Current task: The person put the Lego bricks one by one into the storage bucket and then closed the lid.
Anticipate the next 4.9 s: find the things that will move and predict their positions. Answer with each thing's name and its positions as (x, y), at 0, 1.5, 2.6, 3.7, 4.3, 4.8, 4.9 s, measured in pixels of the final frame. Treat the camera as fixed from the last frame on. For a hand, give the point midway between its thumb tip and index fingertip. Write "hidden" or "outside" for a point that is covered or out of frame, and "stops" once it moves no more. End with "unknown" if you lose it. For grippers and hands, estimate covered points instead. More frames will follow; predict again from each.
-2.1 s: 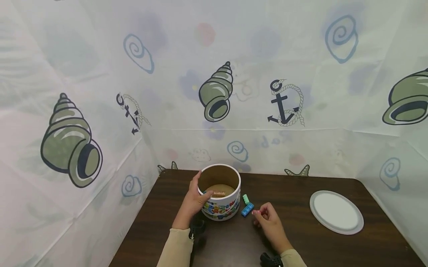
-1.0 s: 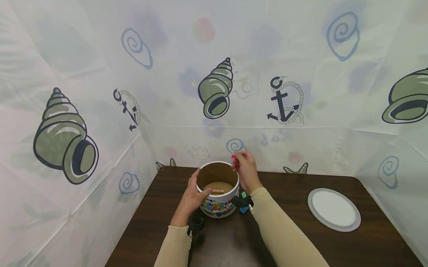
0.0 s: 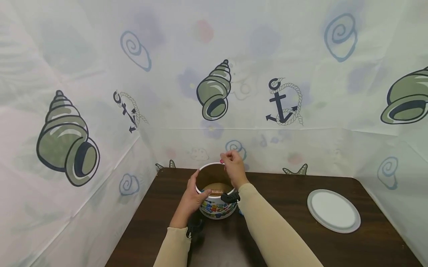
small pink Lego brick: (222, 160) (216, 185) stops
blue Lego brick: (243, 210) (243, 210) (243, 210) (236, 217) (240, 214) (243, 212) (246, 215)
right hand: (216, 156) (212, 173) (243, 200) (237, 213) (237, 212) (243, 209) (244, 209)

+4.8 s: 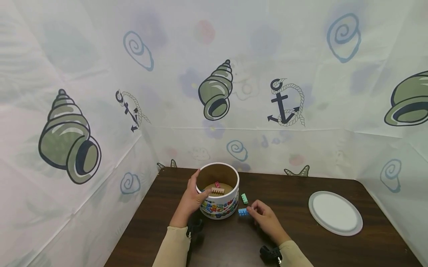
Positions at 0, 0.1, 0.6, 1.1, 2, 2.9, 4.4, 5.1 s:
blue Lego brick: (243, 212) (247, 215) (250, 211) (247, 182) (217, 158) (219, 174) (220, 193) (220, 193)
right hand: (243, 209) (245, 209) (248, 204) (247, 179) (215, 153) (214, 153) (220, 161) (244, 181)

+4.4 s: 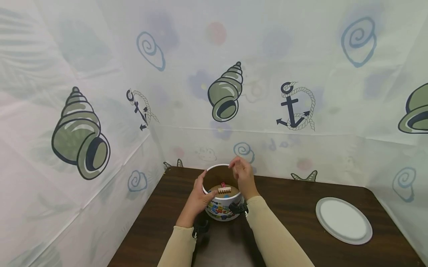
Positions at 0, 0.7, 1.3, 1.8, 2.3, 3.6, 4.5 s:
light green Lego brick: (250, 202) (250, 202) (249, 202) (252, 207) (254, 204) (232, 156) (229, 167)
right hand: (227, 163) (251, 185) (241, 200) (242, 207) (249, 200) (231, 152) (224, 156)

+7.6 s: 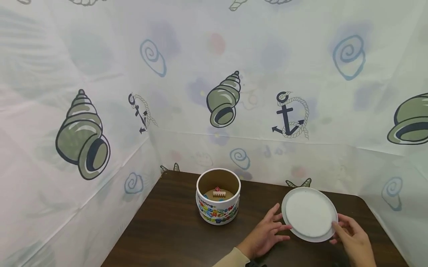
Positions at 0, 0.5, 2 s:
round white bucket lid: (310, 214) (290, 187) (220, 182)
left hand: (275, 211) (249, 189) (196, 177)
right hand: (327, 217) (312, 194) (228, 184)

